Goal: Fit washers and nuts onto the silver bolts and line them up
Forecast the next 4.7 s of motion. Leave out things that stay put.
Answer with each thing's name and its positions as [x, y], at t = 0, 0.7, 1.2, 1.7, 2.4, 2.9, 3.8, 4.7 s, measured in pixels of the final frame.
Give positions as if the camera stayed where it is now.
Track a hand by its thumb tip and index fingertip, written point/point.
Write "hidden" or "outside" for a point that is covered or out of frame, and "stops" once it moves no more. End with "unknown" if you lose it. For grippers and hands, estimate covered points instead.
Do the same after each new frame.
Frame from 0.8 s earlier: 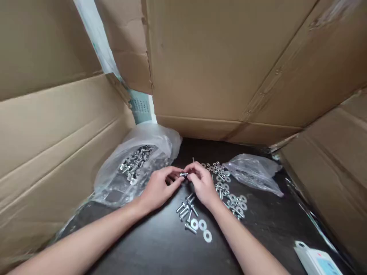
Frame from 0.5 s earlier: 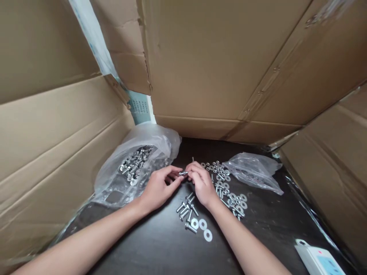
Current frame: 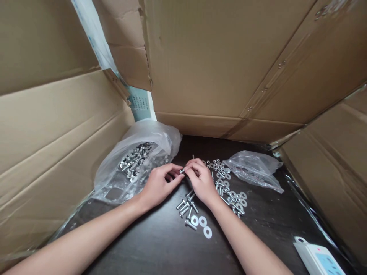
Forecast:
right hand: [185, 167]/[184, 173] [187, 173]/[184, 171] [189, 171]/[186, 175] [188, 171]/[187, 177] [189, 169]/[188, 176] [186, 172]/[185, 173] [189, 170]/[188, 181] [188, 166]/[189, 183]

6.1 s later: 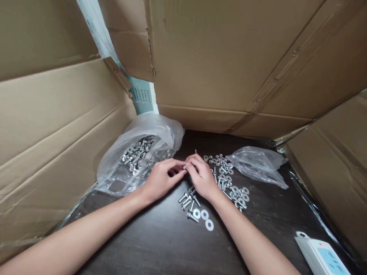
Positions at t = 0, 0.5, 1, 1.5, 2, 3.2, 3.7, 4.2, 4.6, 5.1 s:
left hand: [185, 170]/[188, 167] [185, 170]/[188, 167] [184, 172]/[187, 168] [185, 171]/[187, 170] [186, 171]/[188, 165] [186, 171]/[187, 166] [186, 172]/[188, 167] [184, 168]/[186, 165] [184, 169]/[186, 167] [184, 177]/[184, 173]

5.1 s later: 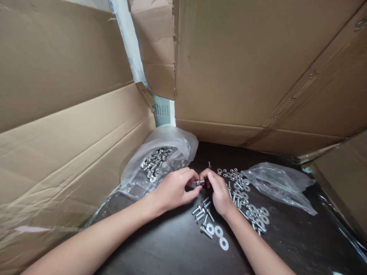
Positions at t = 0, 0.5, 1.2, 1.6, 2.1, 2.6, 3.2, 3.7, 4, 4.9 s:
small silver bolt: [209, 164] [209, 164] [209, 164] [209, 164] [209, 164] hidden hidden [204, 167] [197, 171] [198, 175]
left hand: [199, 188]/[199, 184] [161, 157]/[158, 154] [202, 186]/[202, 188] [203, 190]/[204, 191] [202, 189]/[204, 192] [201, 187]/[202, 190] [200, 187]/[202, 189] [199, 178]/[202, 178] [197, 173]/[199, 181] [198, 176]/[195, 181]
right hand: [208, 170]/[202, 185] [206, 170]/[198, 177] [227, 164]/[222, 162] [224, 175]/[218, 171] [222, 174]/[219, 173] [207, 172]/[204, 166] [215, 171]/[207, 172] [206, 171]/[202, 167] [200, 175]/[197, 177] [226, 165]/[217, 163]

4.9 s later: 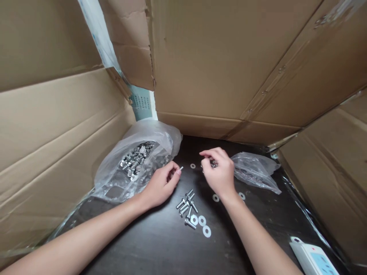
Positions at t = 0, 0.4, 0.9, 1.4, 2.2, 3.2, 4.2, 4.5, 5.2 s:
small silver bolt: [180, 170] [184, 178] [185, 179] [183, 175] [183, 171] [181, 171] stops
flat silver washer: [193, 166] [193, 166] [194, 171] [191, 170] [185, 171] [183, 171] [181, 172] [181, 176] hidden
left hand: [181, 170]/[178, 176] [186, 180]/[185, 178] [186, 182]/[186, 180] [185, 178]/[183, 176] [184, 173]/[181, 174] [183, 173]/[183, 172] [185, 177]/[186, 171] [186, 180]/[184, 177] [183, 181]/[181, 177]
right hand: [208, 158]/[199, 156] [194, 166]/[192, 164] [198, 171]/[195, 170] [194, 172]/[190, 169] [186, 175]/[182, 170] [184, 175]/[183, 173] [187, 172]/[182, 173] [215, 172]/[211, 173] [212, 175]/[210, 174]

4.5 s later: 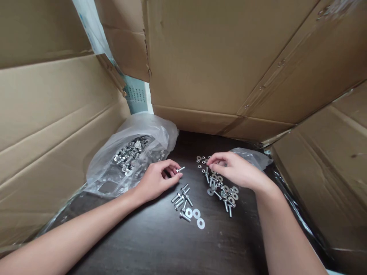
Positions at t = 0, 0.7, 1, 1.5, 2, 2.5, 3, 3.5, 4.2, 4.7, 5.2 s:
small silver bolt: [180, 170] [177, 169] [178, 168] [176, 166] [176, 165] [174, 165] [174, 166] [176, 171] stops
small silver nut: hidden [203, 171] [203, 171] [189, 165] [180, 165] [178, 165] [176, 165] [180, 171] stops
left hand: [182, 175]/[180, 172] [179, 176]/[177, 172] [179, 173]/[180, 170] [177, 169]/[180, 166] [178, 167]/[180, 168] [177, 166]/[178, 167] [177, 166]/[177, 168] [179, 172]/[181, 172] stops
right hand: [211, 167]/[207, 168] [207, 170]/[206, 169] [206, 173]/[203, 172] [188, 166]/[190, 165] [179, 166]/[179, 164] [177, 165]/[174, 164] [177, 164]/[175, 163] [180, 162]/[184, 177] [182, 175]/[187, 181] [185, 172]/[188, 179] [179, 166]/[185, 176]

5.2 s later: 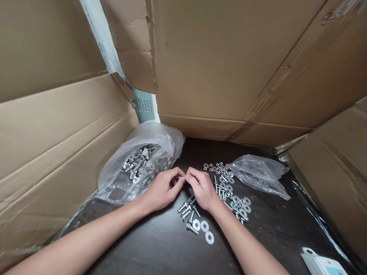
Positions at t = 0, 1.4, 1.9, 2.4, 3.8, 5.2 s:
right hand: [186, 173]/[191, 184] [187, 175]/[190, 181] [186, 173]/[188, 181] [188, 175]/[184, 175] [190, 177]/[186, 177] [186, 175]/[183, 171]

